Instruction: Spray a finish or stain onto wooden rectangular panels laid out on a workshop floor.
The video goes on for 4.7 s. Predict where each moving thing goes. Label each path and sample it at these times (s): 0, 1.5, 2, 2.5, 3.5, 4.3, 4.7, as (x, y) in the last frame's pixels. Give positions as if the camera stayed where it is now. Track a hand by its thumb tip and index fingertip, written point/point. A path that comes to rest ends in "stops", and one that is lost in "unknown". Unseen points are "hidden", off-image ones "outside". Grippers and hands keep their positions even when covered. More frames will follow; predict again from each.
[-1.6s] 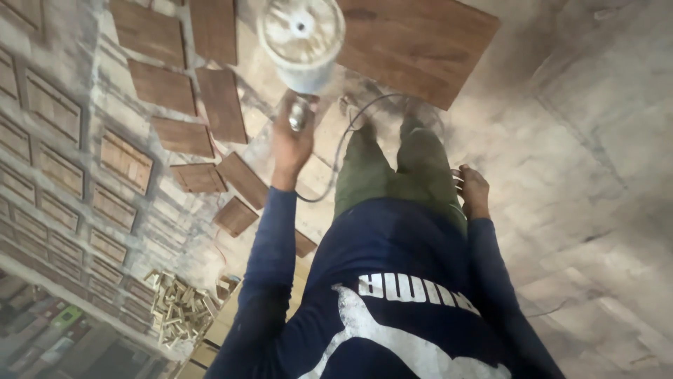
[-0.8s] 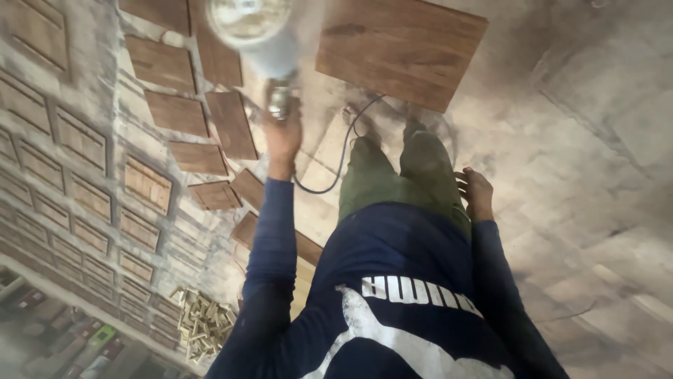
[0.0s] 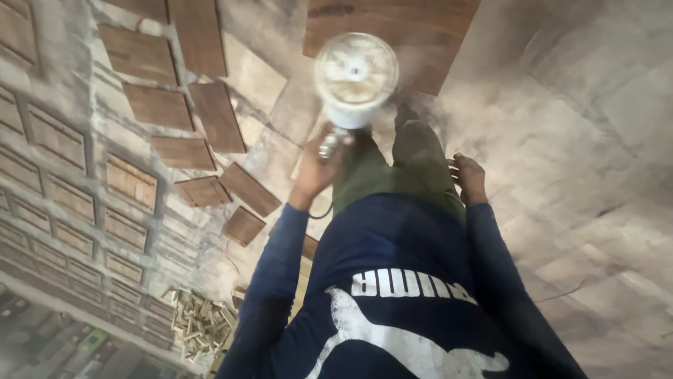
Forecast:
spray gun with white cup: (350, 95) (275, 192) (276, 192) (285, 192) (330, 197) (329, 227) (337, 299)
blue air hose: (321, 215) (312, 260) (321, 170) (331, 144) (341, 121) (332, 265) (326, 243)
wooden panel with dark streak: (405, 32) (340, 47) (349, 25) (340, 12) outside (253, 147) (228, 225)
left hand: (345, 142)/(335, 122) (288, 208)/(284, 204) (295, 210)/(288, 202) (300, 210)/(295, 204) (346, 215)/(337, 213) (346, 253)/(328, 247) (342, 291)/(348, 289)
right hand: (458, 155)/(454, 156) (462, 81)/(475, 80) (468, 85)/(479, 92) (470, 69)/(472, 89) outside (290, 78)/(307, 59) (256, 166)/(275, 157)

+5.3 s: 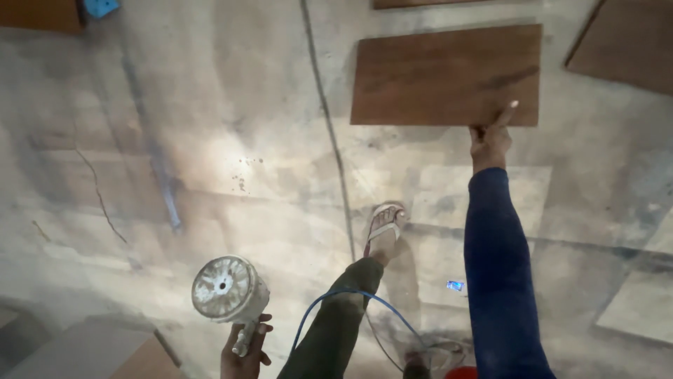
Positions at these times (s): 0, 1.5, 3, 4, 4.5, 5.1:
spray gun with white cup: (233, 298) outside outside outside outside outside
blue air hose: (347, 292) outside outside outside outside outside
wooden panel with dark streak: (447, 79) outside stops
left hand: (263, 327)/(260, 314) outside outside outside outside outside
right hand: (516, 104)/(492, 111) outside outside outside outside outside

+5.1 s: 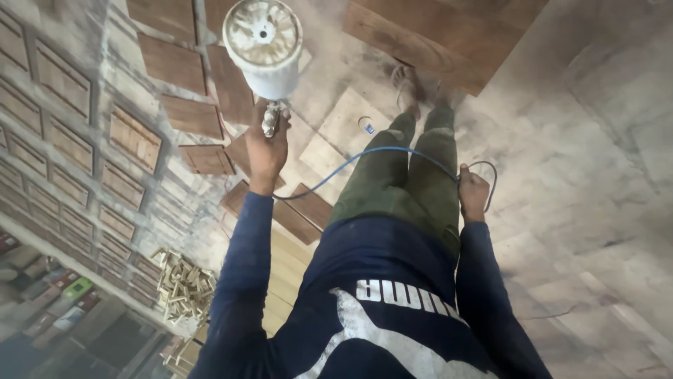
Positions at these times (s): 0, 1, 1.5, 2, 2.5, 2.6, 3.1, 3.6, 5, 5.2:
spray gun with white cup: (267, 61) (271, 44) (271, 28) (467, 128) (278, 108) (325, 135) (283, 118) (255, 183) (297, 205) (297, 224)
blue air hose: (373, 151) (376, 138) (382, 128) (411, 141) (388, 143) (394, 154) (378, 161) (283, 242) (319, 149) (306, 172)
plain wooden panel: (442, 34) (442, 34) (442, 34) (442, 34) (442, 34) (442, 34) (442, 34) (412, 36) (423, 60) (446, 61)
left hand: (291, 117)/(277, 95) (303, 100)/(292, 88) (303, 83)/(289, 64) (427, 165)/(431, 142) (311, 146)/(307, 141) (334, 170)/(333, 162) (307, 160)/(300, 151) (265, 202)/(258, 193) (300, 228)/(294, 221) (302, 248)/(294, 241)
right hand: (464, 165)/(458, 179) (465, 167)/(458, 183) (471, 169)/(462, 179) (472, 170)/(463, 183) (472, 164)/(467, 178) (470, 164)/(466, 179) (465, 155)/(464, 168) (470, 98)/(486, 99) (465, 1)/(492, 6) outside

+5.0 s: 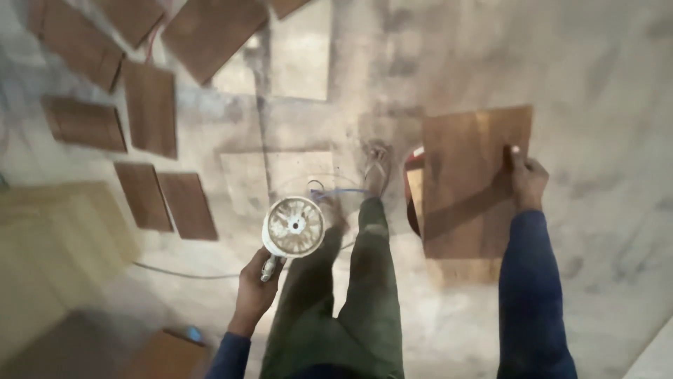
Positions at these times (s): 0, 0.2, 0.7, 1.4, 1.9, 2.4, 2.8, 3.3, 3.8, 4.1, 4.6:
spray gun with white cup: (290, 232) (276, 250) (244, 292) (168, 318) (169, 337) (153, 314) (122, 273) (224, 161) (474, 236) (469, 194) (432, 160)
blue air hose: (347, 191) (319, 203) (271, 256) (193, 275) (198, 283) (221, 276) (218, 256) (318, 241) (414, 253) (404, 247) (400, 237)
plain wooden panel: (475, 181) (482, 189) (449, 154) (155, 155) (114, 191) (361, 301) stops
left hand: (283, 260)/(277, 247) (271, 281)/(264, 267) (247, 324)/(237, 313) (177, 328)/(176, 324) (180, 336)/(182, 336) (158, 327)/(157, 322) (134, 290)/(131, 283) (248, 209)/(246, 199) (427, 261)/(433, 251) (424, 235)/(435, 218) (401, 207)/(406, 189)
right hand: (512, 150)/(518, 163) (536, 144)/(533, 164) (483, 95)/(484, 110) (205, 122)/(223, 122) (184, 164)/(197, 156) (271, 234)/(274, 236) (303, 257)/(308, 264) (364, 268)/(357, 278) (405, 275)/(389, 276) (401, 274)/(385, 274) (404, 268)/(390, 272)

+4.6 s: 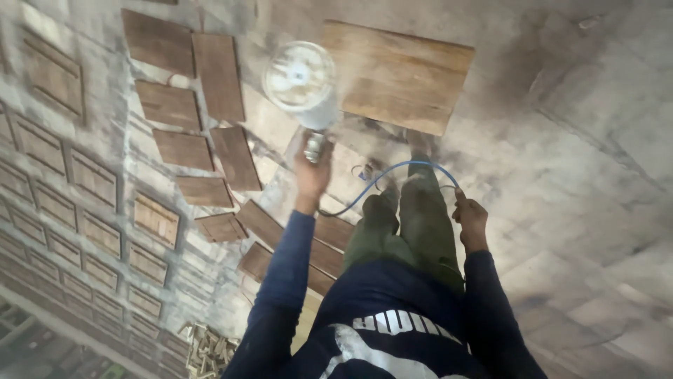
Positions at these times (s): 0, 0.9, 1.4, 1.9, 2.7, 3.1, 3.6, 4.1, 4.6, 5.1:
spray gun with white cup: (305, 97) (340, 136) (275, 131) (408, 156) (329, 164) (308, 166) (297, 158) (263, 156) (274, 209) (303, 218)
blue air hose: (394, 166) (394, 176) (383, 183) (452, 183) (385, 199) (385, 201) (364, 169) (367, 159) (320, 158) (322, 155)
plain wooden panel: (397, 77) (397, 77) (397, 77) (397, 77) (397, 77) (397, 77) (397, 77) (397, 77) (337, 77) (292, 69)
left hand: (330, 143)/(321, 130) (350, 175)/(344, 165) (308, 168)/(299, 158) (387, 192)/(383, 174) (338, 205)/(335, 193) (321, 209)/(316, 199) (326, 194)/(324, 186) (295, 184)/(287, 176) (286, 222)/(278, 217) (316, 228)/(312, 224)
right hand: (457, 191)/(455, 206) (452, 189)/(451, 204) (450, 193)/(453, 206) (444, 194)/(449, 207) (438, 191)/(442, 194) (452, 175)/(450, 180) (439, 180)/(437, 183) (445, 162)/(465, 153) (426, 118)/(449, 114) (404, 89)/(424, 62)

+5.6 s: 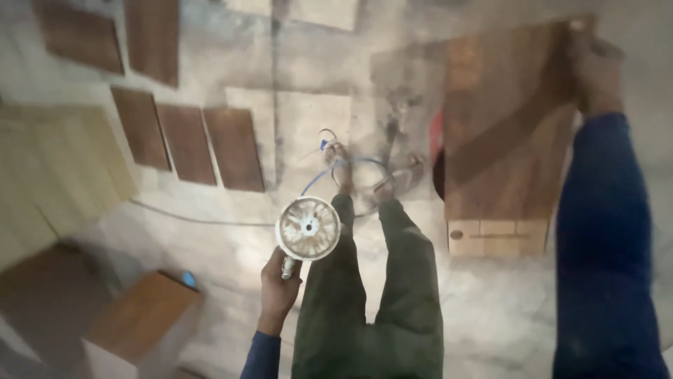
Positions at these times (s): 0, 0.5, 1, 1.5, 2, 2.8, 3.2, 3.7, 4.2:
spray gun with white cup: (306, 232) (300, 252) (319, 273) (315, 283) (305, 268) (258, 218) (469, 151) (635, 290) (636, 107)
blue air hose: (336, 165) (335, 204) (363, 231) (367, 240) (358, 232) (351, 234) (432, 232) (476, 263) (461, 225)
plain wooden panel: (513, 121) (429, 137) (268, 99) (257, 61) (235, 100) stops
left hand: (297, 260)/(292, 244) (296, 290)/(286, 275) (310, 309)/(300, 288) (316, 313)/(309, 301) (306, 296)/(297, 283) (275, 254)/(272, 240) (429, 229)/(428, 210) (534, 319)/(550, 295) (507, 205)/(524, 164)
right hand: (574, 46)/(581, 47) outside/(568, 6) (434, 76)/(436, 74) (394, 79)/(392, 80) (411, 111)/(407, 104) (429, 264)/(425, 277) (451, 272)/(434, 276) (441, 270)/(419, 270) (438, 265)/(421, 265)

